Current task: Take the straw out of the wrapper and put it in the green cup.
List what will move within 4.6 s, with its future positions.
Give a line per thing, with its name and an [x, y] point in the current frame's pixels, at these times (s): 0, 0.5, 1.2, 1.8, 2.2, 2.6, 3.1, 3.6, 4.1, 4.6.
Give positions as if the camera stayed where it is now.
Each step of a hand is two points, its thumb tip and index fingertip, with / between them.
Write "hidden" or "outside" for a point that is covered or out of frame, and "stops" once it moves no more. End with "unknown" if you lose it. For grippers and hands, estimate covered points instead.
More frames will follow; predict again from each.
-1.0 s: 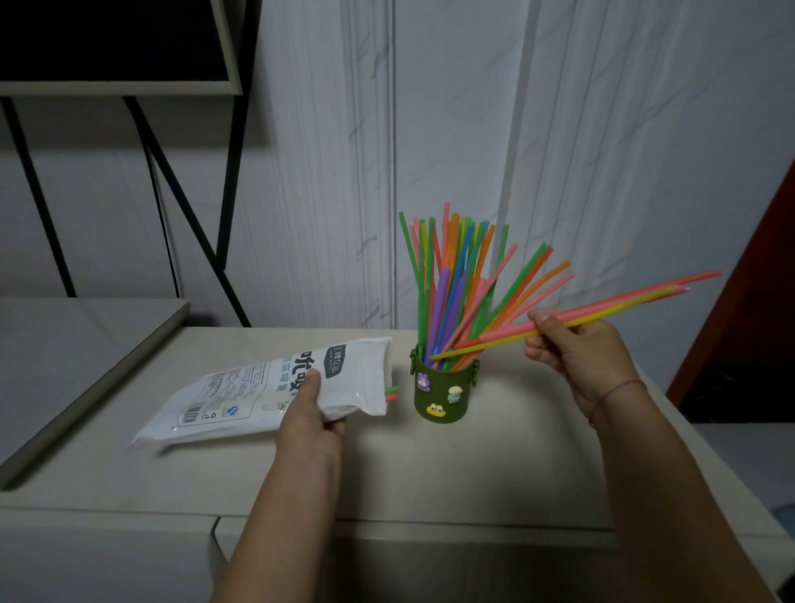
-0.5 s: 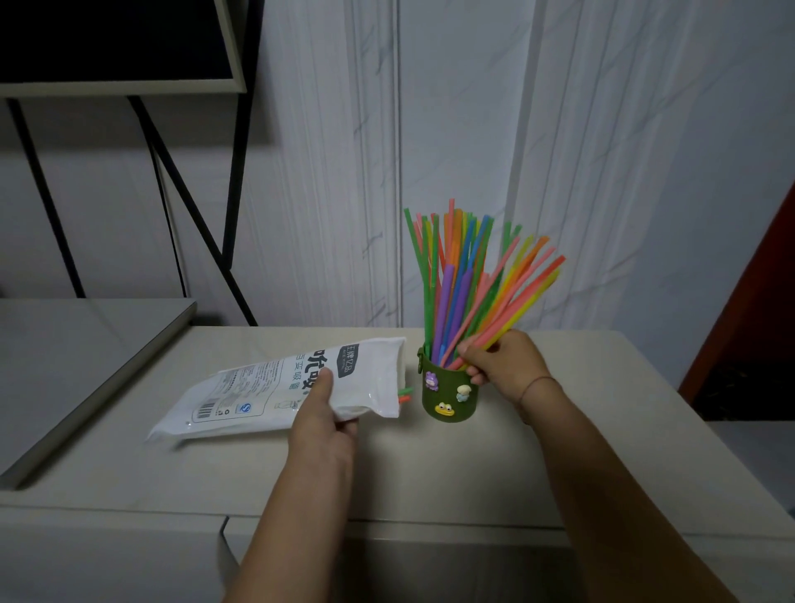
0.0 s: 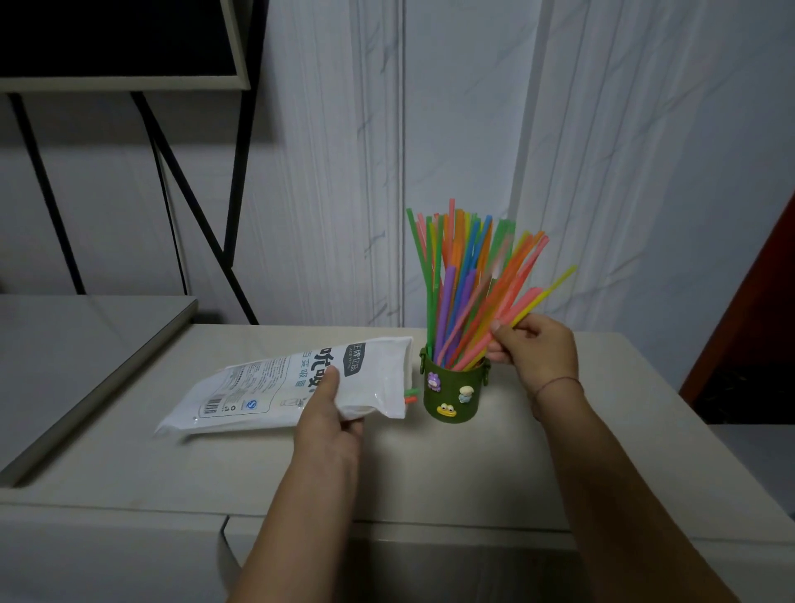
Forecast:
white plastic straw wrapper: [296, 388] [288, 373] [273, 271] [260, 375] [281, 377] [277, 378] [283, 380] [291, 374] [300, 372] [303, 372]
bunch of yellow, green and orange straws: [410, 397] [413, 391] [419, 431] [419, 377] [435, 367] [469, 354] [555, 331] [549, 318] [499, 314] [502, 328]
left hand: [345, 363]/[331, 364] [342, 352]/[324, 351] [379, 336]/[351, 325] [322, 359]/[311, 354] [333, 364]/[325, 362] [320, 357]/[318, 358] [307, 368]/[306, 366] [321, 363]/[316, 360] [324, 362]/[321, 357] [329, 364]/[325, 357]
right hand: [494, 320]/[494, 328] [484, 352]/[486, 364] [409, 388]/[390, 396] [438, 369]/[437, 367] [445, 352]/[445, 348] [479, 336]/[479, 340] [558, 312]/[555, 320] [531, 308]/[523, 316] [470, 328]/[469, 331] [491, 323]/[491, 327]

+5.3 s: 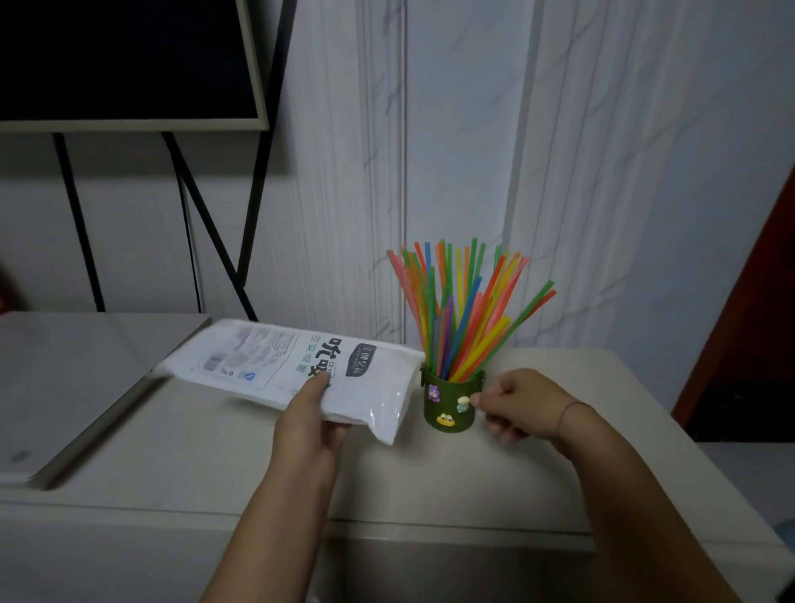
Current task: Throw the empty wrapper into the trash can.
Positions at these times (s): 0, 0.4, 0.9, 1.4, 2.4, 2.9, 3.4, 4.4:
white plastic straw wrapper: [298, 368] [372, 403] [397, 449] [412, 498] [537, 460] outside outside outside
left hand: [336, 375]/[327, 361] [375, 436]/[377, 405] [352, 436]/[371, 445] [331, 422]/[364, 417] [511, 478]/[506, 458] outside outside outside
right hand: [469, 395]/[482, 408] [425, 395]/[409, 420] [432, 415]/[415, 413] [452, 418]/[433, 414] [572, 446]/[548, 429] outside outside outside

